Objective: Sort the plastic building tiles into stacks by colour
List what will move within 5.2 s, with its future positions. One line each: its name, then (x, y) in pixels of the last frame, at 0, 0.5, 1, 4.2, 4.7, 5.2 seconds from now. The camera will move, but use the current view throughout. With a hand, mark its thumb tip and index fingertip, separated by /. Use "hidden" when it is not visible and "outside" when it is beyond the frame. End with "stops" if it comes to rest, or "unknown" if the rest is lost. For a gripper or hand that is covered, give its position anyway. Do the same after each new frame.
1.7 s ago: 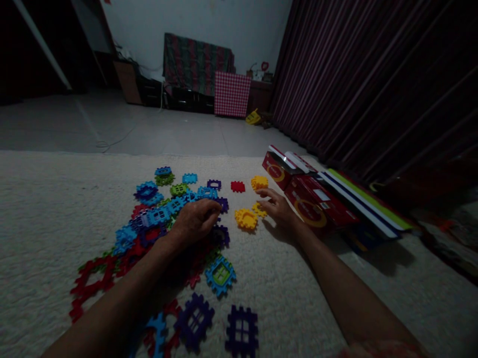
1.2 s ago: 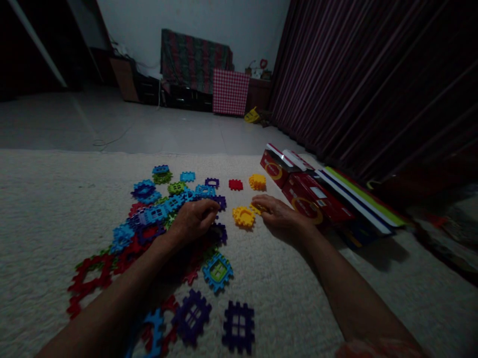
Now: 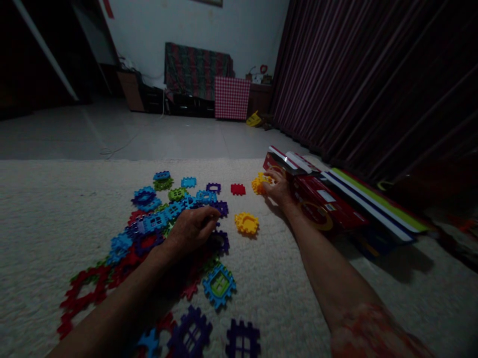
left hand: (213, 219)/(219, 220) (212, 219)/(218, 219) (226, 240)/(231, 230) (223, 237)/(228, 226) stops
right hand: (265, 182)/(263, 175) (263, 185)/(261, 177) (237, 201)/(229, 198) unknown

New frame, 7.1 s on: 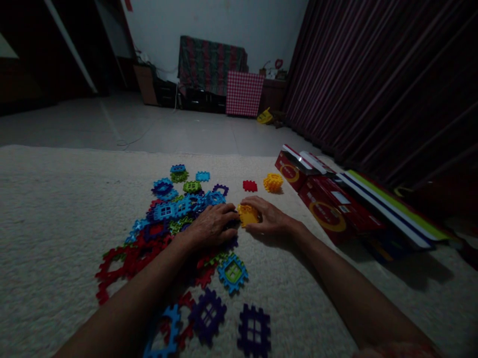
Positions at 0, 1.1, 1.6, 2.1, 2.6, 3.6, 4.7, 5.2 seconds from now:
yellow cut-out tile: (249, 212) hidden hidden hidden (276, 176) stops

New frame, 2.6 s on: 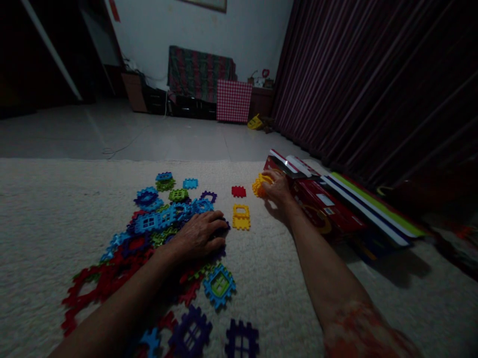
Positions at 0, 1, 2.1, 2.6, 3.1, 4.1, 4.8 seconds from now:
yellow open square tile: (241, 211) (241, 211) hidden hidden (256, 201) (243, 210) (243, 210)
right hand: (265, 184)/(261, 176) (242, 219)/(238, 215) unknown

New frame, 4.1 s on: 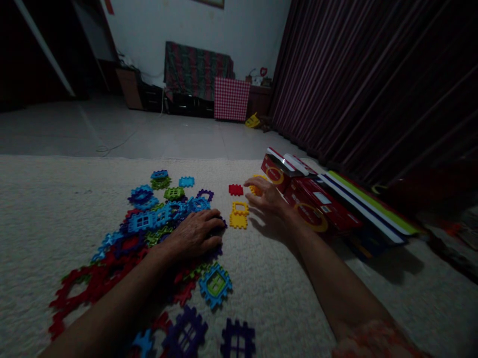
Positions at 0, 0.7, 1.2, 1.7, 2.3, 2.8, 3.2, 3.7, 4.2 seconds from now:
solid yellow tile: hidden hidden (258, 183) (261, 187) (264, 205) (261, 204) (259, 191) stops

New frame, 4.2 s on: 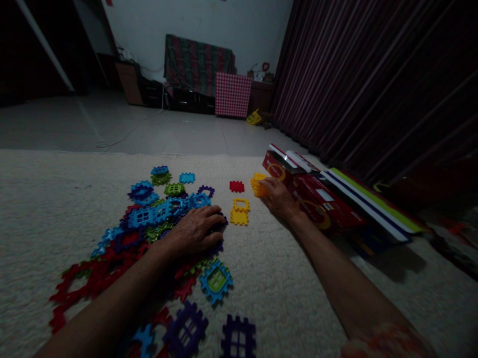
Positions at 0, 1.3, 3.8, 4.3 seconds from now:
yellow open square tile: (241, 204) (240, 207) (262, 188) (261, 190)
right hand: (264, 195)/(257, 183) (242, 224)/(235, 211) (266, 195)/(261, 183) (265, 197)/(259, 186)

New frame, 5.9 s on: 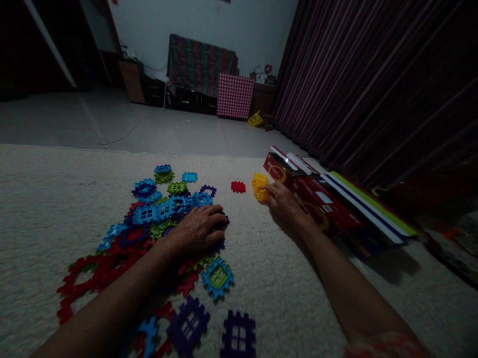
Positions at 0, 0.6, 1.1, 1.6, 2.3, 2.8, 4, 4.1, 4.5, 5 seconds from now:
left hand: (223, 231)/(226, 223) (223, 232)/(226, 223) (216, 227)/(222, 224) (204, 218)/(207, 222) (202, 240)/(207, 236) (208, 233)/(221, 228) (187, 229)/(194, 214) (185, 226)/(192, 214) (157, 246)/(175, 227) (117, 217)/(125, 207)
right hand: (270, 195)/(261, 190) (256, 199)/(248, 195) (242, 214)/(236, 215) (243, 223)/(233, 215) (241, 230)/(231, 227) (235, 236)/(224, 236) (215, 251)/(208, 234) (211, 256)/(203, 242) (191, 285)/(182, 281) (194, 284)/(177, 285)

